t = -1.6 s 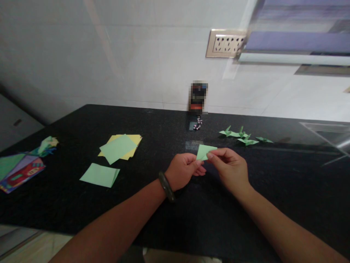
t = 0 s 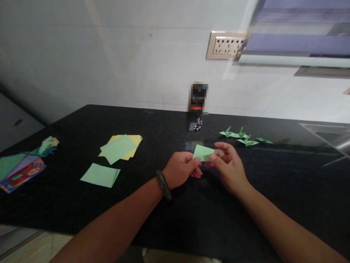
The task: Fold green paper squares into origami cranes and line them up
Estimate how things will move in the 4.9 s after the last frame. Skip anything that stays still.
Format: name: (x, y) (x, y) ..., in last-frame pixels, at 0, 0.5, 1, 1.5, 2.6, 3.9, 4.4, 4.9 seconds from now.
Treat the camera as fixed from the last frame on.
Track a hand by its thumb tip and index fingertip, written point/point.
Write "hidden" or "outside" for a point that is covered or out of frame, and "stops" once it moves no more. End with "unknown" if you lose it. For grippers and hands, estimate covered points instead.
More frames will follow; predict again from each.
partly folded green origami paper: (203, 153) (205, 156) (204, 161) (205, 157) (200, 160) (198, 164) stops
left hand: (203, 159)/(202, 167) (205, 160)/(199, 156) (199, 153)/(199, 160) (203, 159)/(201, 166) (200, 155)/(203, 154) (199, 152)/(202, 156) stops
right hand: (210, 155)/(213, 147) (205, 162)/(205, 167) (198, 170)/(197, 169) (198, 166)/(201, 171) (207, 160)/(205, 158) (206, 167)/(198, 164) (202, 169)/(196, 167) (198, 166)/(199, 165)

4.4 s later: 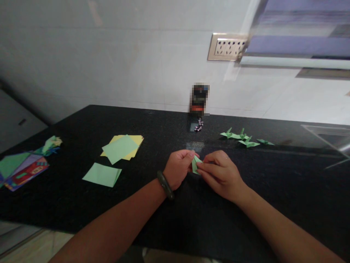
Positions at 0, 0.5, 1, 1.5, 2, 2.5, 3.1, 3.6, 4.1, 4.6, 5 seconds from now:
partly folded green origami paper: (196, 164) (198, 164) (200, 166) (199, 167) (200, 167) (200, 168) (199, 169) (200, 170) stops
left hand: (197, 152)/(199, 158) (198, 154)/(201, 158) (208, 160)/(204, 160) (206, 160)/(204, 163) (204, 159)/(202, 165) (202, 158)/(203, 165) (202, 157)/(203, 164) (208, 164)/(201, 169) (202, 159)/(199, 170) (206, 161)/(200, 167) (206, 161)/(199, 167)
right hand: (203, 170)/(197, 168) (199, 167)/(200, 166) (200, 167)/(204, 174) (200, 169)/(205, 174) (200, 170)/(205, 175) (200, 170)/(205, 175) (199, 172)/(203, 175) (200, 171)/(208, 177) (198, 172)/(206, 179) (198, 173)/(207, 179) (198, 170)/(204, 178)

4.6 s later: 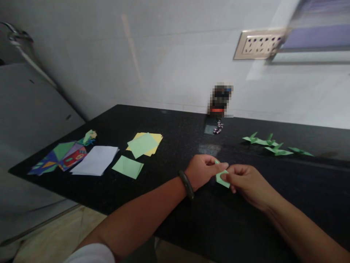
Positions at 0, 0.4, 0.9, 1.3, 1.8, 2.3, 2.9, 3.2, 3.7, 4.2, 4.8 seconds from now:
partly folded green origami paper: (222, 176) (222, 176) (220, 171) (223, 168) (224, 165) (233, 166) (226, 165) (226, 166) (228, 171) stops
left hand: (230, 164)/(223, 170) (230, 165)/(221, 170) (225, 158)/(219, 166) (226, 159)/(220, 168) (223, 156)/(218, 164) (235, 176)/(229, 178) (231, 165)/(225, 164) (228, 163)/(222, 160) (228, 166)/(224, 163) (228, 160)/(228, 170) (229, 166)/(227, 168)
right hand: (220, 176)/(230, 183) (220, 173)/(226, 182) (222, 171)/(225, 180) (216, 176)/(220, 180) (220, 168)/(224, 176) (229, 162)/(229, 165) (229, 163)/(226, 163) (229, 165)/(226, 162) (230, 165)/(227, 164) (233, 166)/(231, 169) (230, 165)/(229, 169)

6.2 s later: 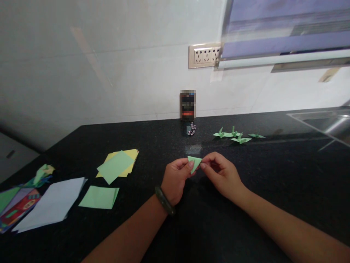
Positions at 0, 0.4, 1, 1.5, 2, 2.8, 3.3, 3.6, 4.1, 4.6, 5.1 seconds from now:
partly folded green origami paper: (195, 163) (200, 166) (198, 166) (200, 172) (200, 172) (199, 169) (197, 174) (198, 168) (198, 167) (197, 163) (195, 173)
left hand: (196, 162)/(199, 160) (202, 167)/(202, 163) (199, 165)/(199, 162) (201, 167)/(196, 164) (196, 160)/(200, 170) (201, 167)/(198, 166) (198, 163)/(198, 169) (202, 169)/(201, 172) (203, 171)/(202, 177) (194, 160)/(192, 164) (195, 161)/(192, 169)
right hand: (202, 165)/(202, 164) (200, 165)/(203, 170) (200, 166)/(200, 166) (200, 167)/(201, 165) (204, 166)/(202, 168) (199, 167)/(198, 170) (197, 168)/(199, 173) (200, 164)/(199, 167) (200, 163)/(201, 169) (199, 165)/(202, 172) (196, 172)/(197, 174)

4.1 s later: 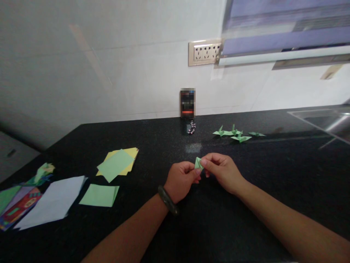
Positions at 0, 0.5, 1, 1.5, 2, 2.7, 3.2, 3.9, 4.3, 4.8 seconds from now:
partly folded green origami paper: (198, 165) (196, 161) (195, 172) (193, 166) (192, 164) (199, 160) (198, 159) (195, 158) stops
left hand: (203, 169)/(202, 175) (194, 159)/(192, 162) (195, 160)/(191, 168) (193, 158)/(195, 164) (191, 157)/(194, 162) (206, 172)/(203, 157) (199, 165)/(196, 157) (194, 160)/(197, 160) (189, 158)/(194, 156) (190, 158)/(194, 157)
right hand: (199, 162)/(201, 167) (199, 163)/(202, 170) (196, 171)/(196, 173) (195, 171)/(195, 169) (196, 170)/(195, 166) (202, 159)/(202, 165) (200, 161)/(202, 168) (205, 158)/(205, 151) (204, 158)/(198, 150) (205, 157)/(198, 154)

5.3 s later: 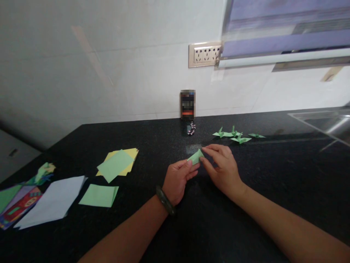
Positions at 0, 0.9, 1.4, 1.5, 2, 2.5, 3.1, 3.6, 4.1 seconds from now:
partly folded green origami paper: (195, 157) (195, 158) (197, 160) (196, 160) (193, 164) (192, 162) (200, 167) stops
right hand: (204, 158)/(201, 150) (203, 159)/(201, 159) (205, 161)/(202, 161) (205, 163)/(201, 162) (199, 171)/(191, 171) (194, 176)/(188, 169) (199, 163)/(205, 160) (200, 162)/(200, 164) (197, 164)/(201, 167)

